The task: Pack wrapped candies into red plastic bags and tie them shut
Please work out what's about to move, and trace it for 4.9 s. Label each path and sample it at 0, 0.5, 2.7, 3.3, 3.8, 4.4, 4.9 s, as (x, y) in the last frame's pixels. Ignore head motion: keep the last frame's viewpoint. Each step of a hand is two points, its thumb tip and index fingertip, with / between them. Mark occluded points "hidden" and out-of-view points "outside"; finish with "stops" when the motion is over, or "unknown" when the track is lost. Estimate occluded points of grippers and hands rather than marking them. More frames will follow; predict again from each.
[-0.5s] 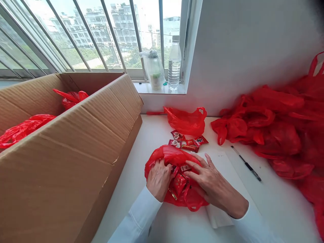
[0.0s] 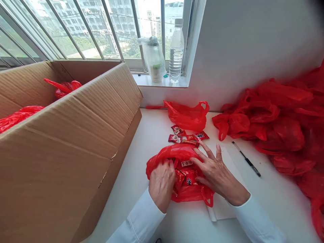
red plastic bag with candies: (180, 173) (180, 174) (177, 169) (175, 167) (176, 170) (175, 167) (182, 169)
small dark red wrapped candy: hidden hidden hidden hidden hidden (175, 166) (210, 143)
left hand: (173, 177)/(175, 168) (183, 185)/(186, 164) (162, 165)/(164, 171) (166, 172)/(167, 165) (165, 164)/(165, 164) (173, 171)/(173, 164) (163, 154)/(165, 162)
right hand: (197, 173)/(192, 164) (198, 174)/(190, 161) (193, 151)/(185, 152) (183, 160)/(181, 160) (188, 163)/(183, 162) (174, 172)/(176, 172) (210, 141)/(212, 145)

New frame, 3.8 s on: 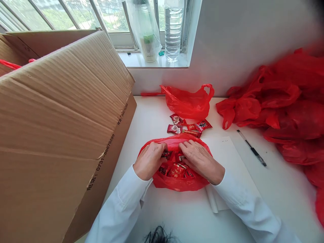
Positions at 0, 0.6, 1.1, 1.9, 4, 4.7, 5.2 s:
red plastic bag with candies: (175, 163) (173, 162) (182, 167) (179, 163) (178, 166) stops
small dark red wrapped candy: hidden (173, 161) (213, 133) (216, 130) stops
left hand: (163, 158)/(163, 158) (172, 166)/(171, 159) (158, 151)/(162, 159) (171, 171)/(180, 163) (162, 167)/(169, 174) (154, 170)/(159, 172) (158, 171)/(156, 167)
right hand: (188, 156)/(182, 155) (173, 169)/(175, 168) (213, 132)/(214, 136) (202, 172)/(192, 161) (183, 166)/(175, 165) (172, 170)/(170, 169) (170, 176)/(169, 177)

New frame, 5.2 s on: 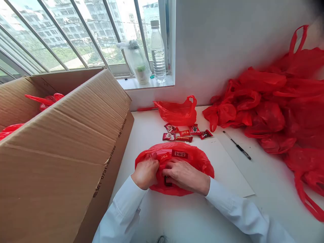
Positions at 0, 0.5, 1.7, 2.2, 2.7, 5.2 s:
red plastic bag with candies: (174, 168) (174, 169) (173, 167) (175, 161) (175, 162) (177, 171)
left hand: (157, 176)/(156, 173) (162, 173)/(159, 168) (173, 168)/(173, 161) unknown
right hand: (168, 179)/(167, 180) (171, 166)/(164, 169) (190, 160)/(181, 159) (189, 157)/(192, 159) (191, 155)/(190, 156) (189, 171)/(191, 166)

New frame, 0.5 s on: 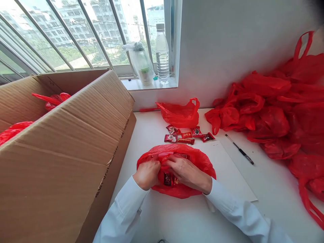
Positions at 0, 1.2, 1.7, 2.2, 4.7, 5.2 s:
red plastic bag with candies: (176, 170) (175, 168) (177, 163) (176, 163) (178, 173) (180, 171)
left hand: (163, 174)/(160, 169) (174, 169)/(175, 162) unknown
right hand: (172, 167)/(165, 170) (192, 161)/(183, 160) (191, 159)/(194, 161) (193, 157)/(192, 158) (191, 173)/(193, 167) (196, 181)/(191, 165)

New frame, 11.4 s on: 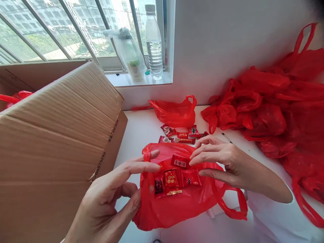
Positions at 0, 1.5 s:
left hand: (140, 187)/(153, 169) (140, 201)/(158, 184)
right hand: (200, 172)/(192, 170) (205, 130)/(198, 128)

